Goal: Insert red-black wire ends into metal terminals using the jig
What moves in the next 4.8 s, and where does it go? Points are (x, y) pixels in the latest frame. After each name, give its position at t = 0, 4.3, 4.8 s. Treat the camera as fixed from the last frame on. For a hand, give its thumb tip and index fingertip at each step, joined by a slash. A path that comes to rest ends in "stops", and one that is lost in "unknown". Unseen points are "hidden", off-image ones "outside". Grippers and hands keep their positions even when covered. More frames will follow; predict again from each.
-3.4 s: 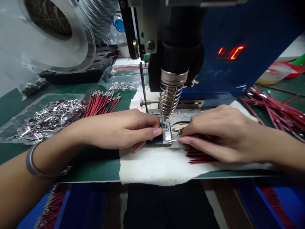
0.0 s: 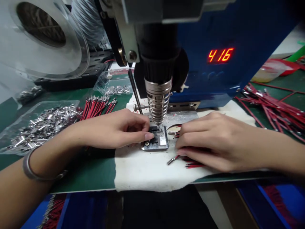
red-black wire with metal terminal: (175, 158) (176, 138) (169, 137)
right hand: (182, 147)/(179, 152) (188, 135)/(182, 142) (181, 135)/(177, 139)

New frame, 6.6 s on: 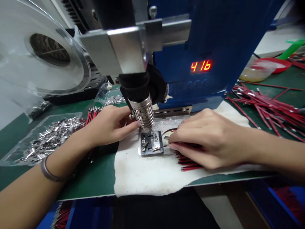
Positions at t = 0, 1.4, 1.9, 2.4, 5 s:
red-black wire with metal terminal: (164, 146) (164, 155) (164, 154) (164, 154) (170, 152)
left hand: (136, 122)/(135, 123) (142, 130)/(136, 123) (141, 129)/(132, 126) (141, 129)/(132, 127) (139, 124)/(136, 118)
right hand: (173, 144)/(177, 150) (171, 148)/(170, 151) (171, 148)/(172, 151) (171, 148)/(172, 151) (175, 157)/(170, 148)

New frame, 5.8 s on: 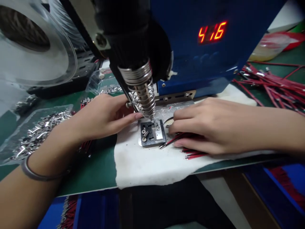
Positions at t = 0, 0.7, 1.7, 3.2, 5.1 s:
left hand: (135, 112)/(131, 115) (135, 113)/(127, 116) (133, 115)/(129, 117) (129, 115)/(128, 115) (132, 117)/(127, 110)

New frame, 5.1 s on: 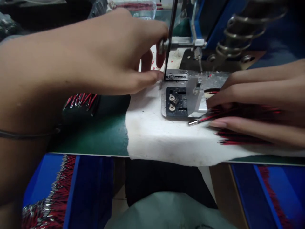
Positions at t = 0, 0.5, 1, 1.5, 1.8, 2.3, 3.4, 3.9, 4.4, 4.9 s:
red-black wire with metal terminal: hidden hidden (207, 116) (209, 118) (210, 116) (211, 114) hidden hidden hidden (230, 139)

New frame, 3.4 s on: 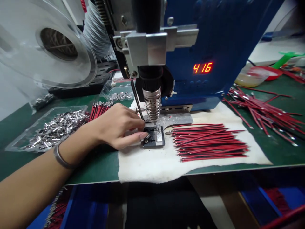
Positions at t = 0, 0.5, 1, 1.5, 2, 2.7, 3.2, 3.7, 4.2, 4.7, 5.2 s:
red-black wire with metal terminal: hidden hidden outside (180, 158) (189, 140) (180, 130) (166, 130) (162, 128) (159, 130) stops
left hand: (146, 133)/(135, 136) (141, 131)/(130, 134) (140, 130)/(132, 133) (143, 131)/(131, 130) (143, 125)/(130, 131) unknown

